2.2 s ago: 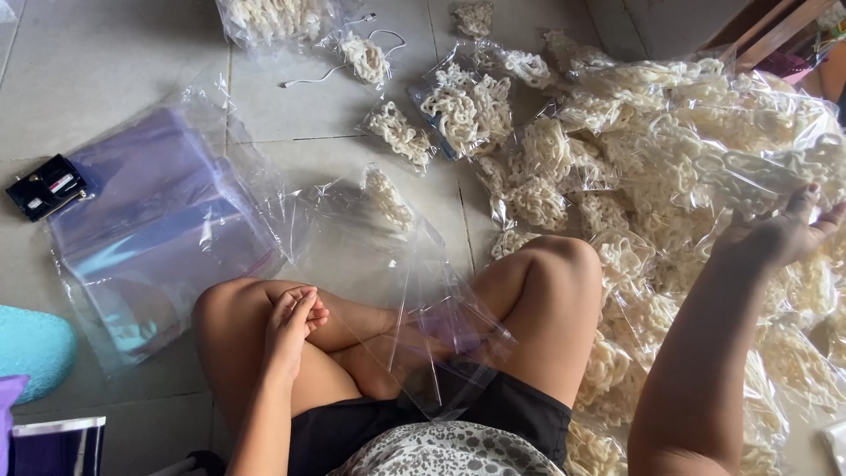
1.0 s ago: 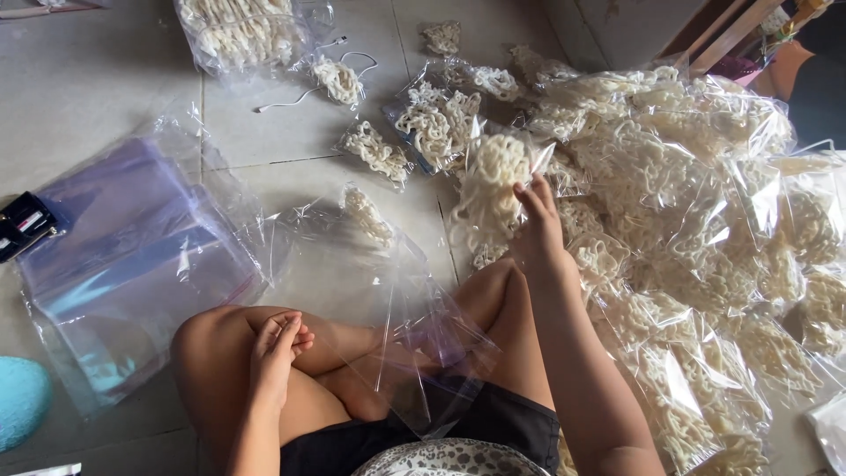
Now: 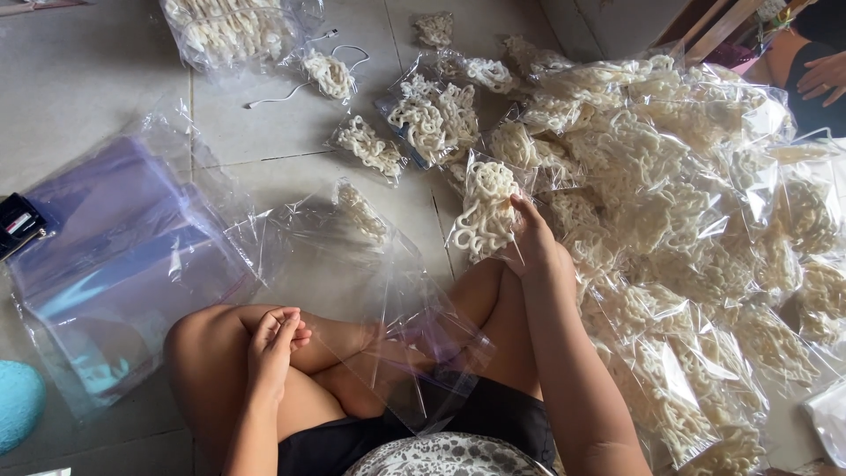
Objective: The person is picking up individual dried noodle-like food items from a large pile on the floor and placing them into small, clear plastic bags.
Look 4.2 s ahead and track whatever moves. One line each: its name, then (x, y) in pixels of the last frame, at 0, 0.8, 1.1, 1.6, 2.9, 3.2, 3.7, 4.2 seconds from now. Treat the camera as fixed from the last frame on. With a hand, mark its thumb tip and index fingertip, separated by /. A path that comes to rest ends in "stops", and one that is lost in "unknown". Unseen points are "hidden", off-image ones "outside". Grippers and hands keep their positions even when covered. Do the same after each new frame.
small clear packet of noodle crackers: (486, 208) (487, 208) (487, 208) (499, 190) (370, 308) (574, 328) (462, 460) (436, 336)
large clear plastic bag: (370, 304) (370, 304) (370, 304) (370, 304) (370, 304) (370, 299) (354, 267) (338, 272)
left hand: (295, 319)/(300, 315) (295, 320)/(300, 315) (296, 319)/(300, 314) (292, 319)/(297, 314) (380, 346)/(375, 306) (441, 436)/(407, 349) (379, 351)/(371, 333) (344, 343)/(344, 319)
right hand: (517, 201)/(500, 195) (516, 202)/(498, 196) (519, 202)/(502, 196) (529, 193)/(507, 190) (419, 334)/(409, 272) (622, 331)/(596, 302) (487, 420)/(453, 423) (460, 330)/(455, 314)

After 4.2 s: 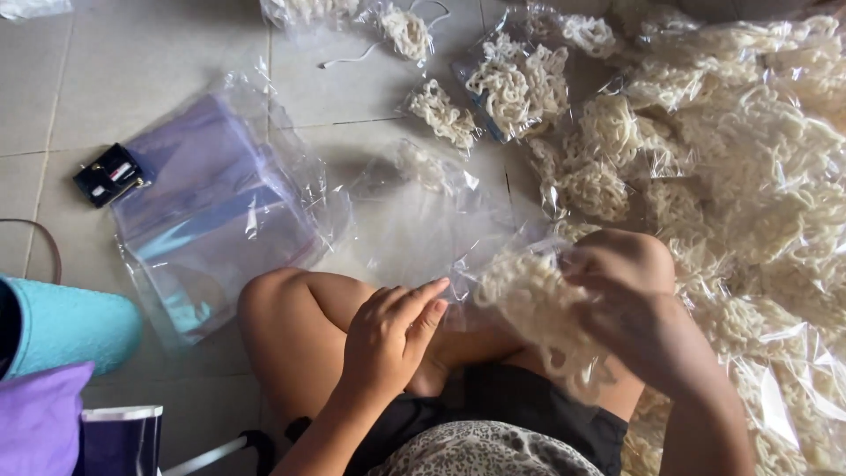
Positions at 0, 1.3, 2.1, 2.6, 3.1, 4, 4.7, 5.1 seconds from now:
small clear packet of noodle crackers: (539, 311) (405, 280) (431, 197) (413, 192) (438, 187) (449, 197) stops
large clear plastic bag: (430, 231) (409, 241) (443, 277) (441, 271) (447, 280) (456, 272) (451, 272) (450, 276)
left hand: (444, 306)/(444, 282) (480, 324)/(490, 302) (403, 309)/(369, 287) (422, 299)/(394, 274) (398, 306)/(371, 280) (390, 277)/(402, 266) (389, 282)/(408, 271) (394, 283)/(408, 274)
right hand: (567, 308)/(565, 291) (452, 306)/(442, 263) (431, 234)/(426, 208) (420, 232)/(403, 211) (437, 218)/(425, 198) (459, 285)/(441, 246) (668, 354)/(647, 333) (784, 290)/(839, 269)

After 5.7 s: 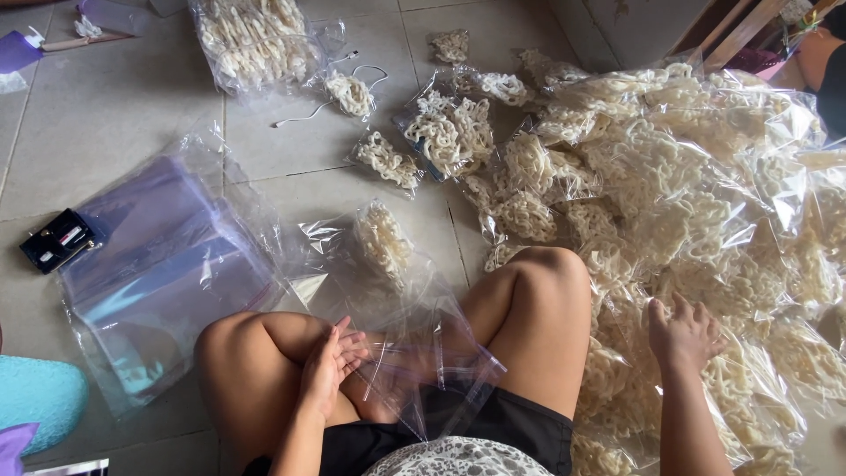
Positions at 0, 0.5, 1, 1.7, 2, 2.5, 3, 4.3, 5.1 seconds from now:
large clear plastic bag: (394, 320) (394, 319) (395, 319) (394, 323) (394, 322) (395, 322) (395, 324) (397, 323) (363, 344)
small clear packet of noodle crackers: hidden hidden hidden hidden hidden hidden hidden (705, 216) (375, 247)
left hand: (333, 331)/(350, 321) (335, 331)/(350, 321) (336, 331)/(351, 320) (337, 333)/(351, 320) (336, 332)/(351, 321) (337, 333)/(350, 320) (337, 334)/(352, 321) (331, 348)/(319, 332) (367, 286)/(360, 248)
right hand: (654, 298)/(677, 295) (649, 301)/(674, 297) (651, 301)/(676, 296) (650, 302)/(675, 297) (650, 301)/(674, 298) (650, 302)/(673, 298) (647, 302)/(671, 298) (680, 235)/(686, 238) (365, 280)/(362, 273)

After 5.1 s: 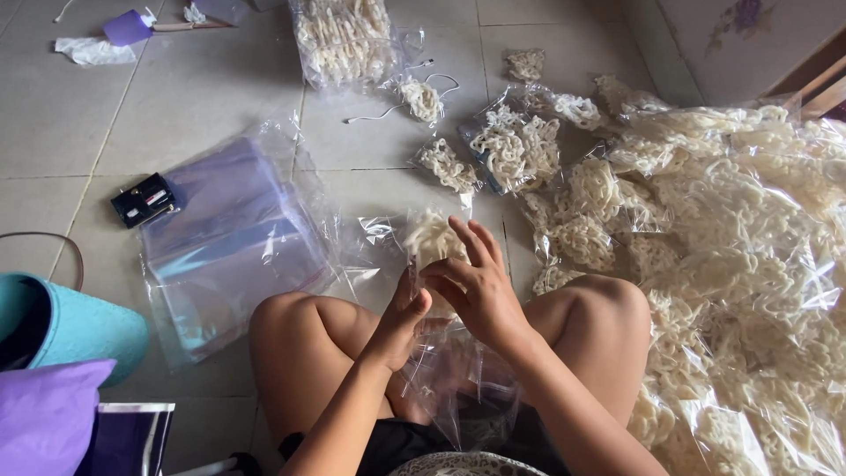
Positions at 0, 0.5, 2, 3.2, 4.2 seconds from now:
small clear packet of noodle crackers: (439, 251) (439, 272) (453, 272) (459, 257) (450, 274)
left hand: (427, 288)/(420, 251) (438, 318)/(432, 276) (382, 273)/(391, 251) (387, 305)/(376, 259) (390, 283)/(381, 260)
right hand: (427, 282)/(425, 275) (472, 240)/(491, 195) (531, 253)/(530, 246) (537, 270)/(552, 245) (531, 247)/(522, 246)

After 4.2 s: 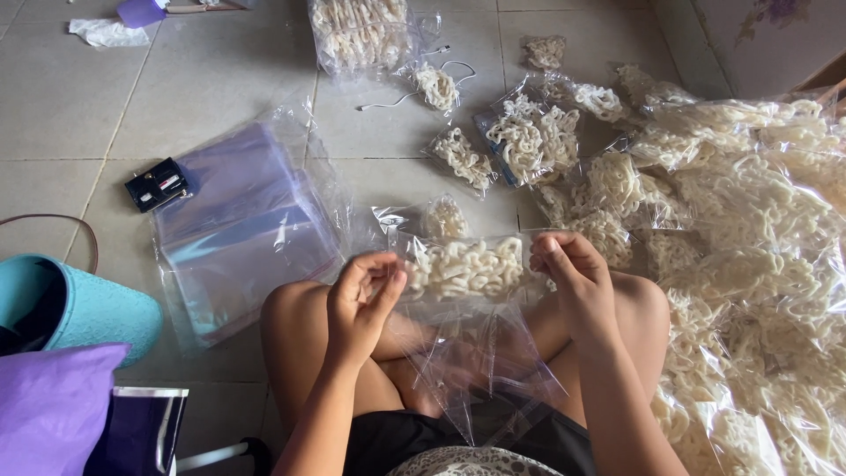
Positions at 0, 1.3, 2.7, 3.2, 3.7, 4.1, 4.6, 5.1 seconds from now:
small clear packet of noodle crackers: (465, 268) (460, 227) (466, 252) (532, 211) (505, 220) (494, 220) (454, 243) (437, 247)
left hand: (404, 277)/(395, 253) (418, 275)/(438, 259) (451, 307)/(460, 304) (415, 317)/(420, 303) (430, 322)/(430, 297) (423, 300)/(437, 312) (442, 297)/(443, 270) (437, 292)/(442, 295)
right hand: (551, 243)/(540, 241) (458, 292)/(463, 286) (487, 274)/(481, 268) (545, 235)/(536, 232) (517, 237)/(514, 243) (513, 238)/(501, 239) (483, 264)/(472, 256) (461, 284)/(447, 270)

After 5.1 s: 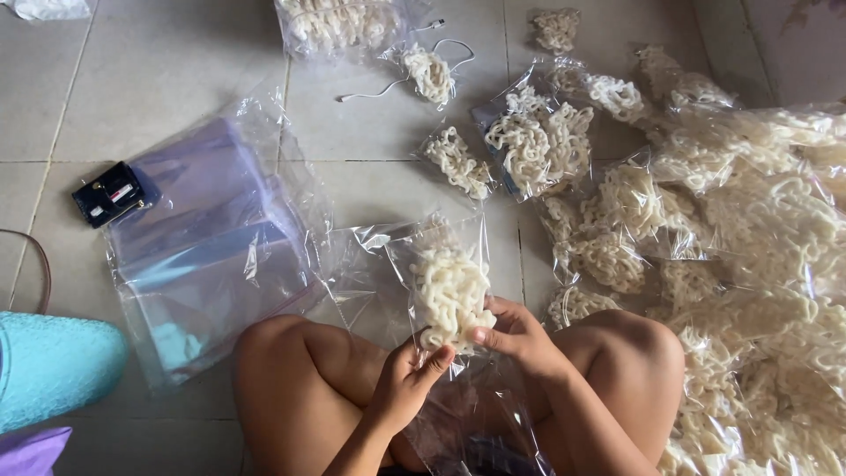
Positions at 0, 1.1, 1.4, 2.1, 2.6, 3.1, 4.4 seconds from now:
large clear plastic bag: (423, 331) (440, 316) (444, 312) (438, 318) (445, 320) (446, 325) (409, 299)
small clear packet of noodle crackers: (449, 291) outside outside outside outside (535, 459) (398, 283)
left hand: (448, 353)/(454, 347) (479, 458)/(478, 412) (501, 433)/(487, 403) (461, 434)/(459, 408) (452, 430)/(454, 408) (451, 441)/(453, 422) (475, 458)/(479, 444)
right hand: (476, 338)/(460, 316) outside outside outside outside (575, 461)/(542, 465) (399, 303)/(392, 269)

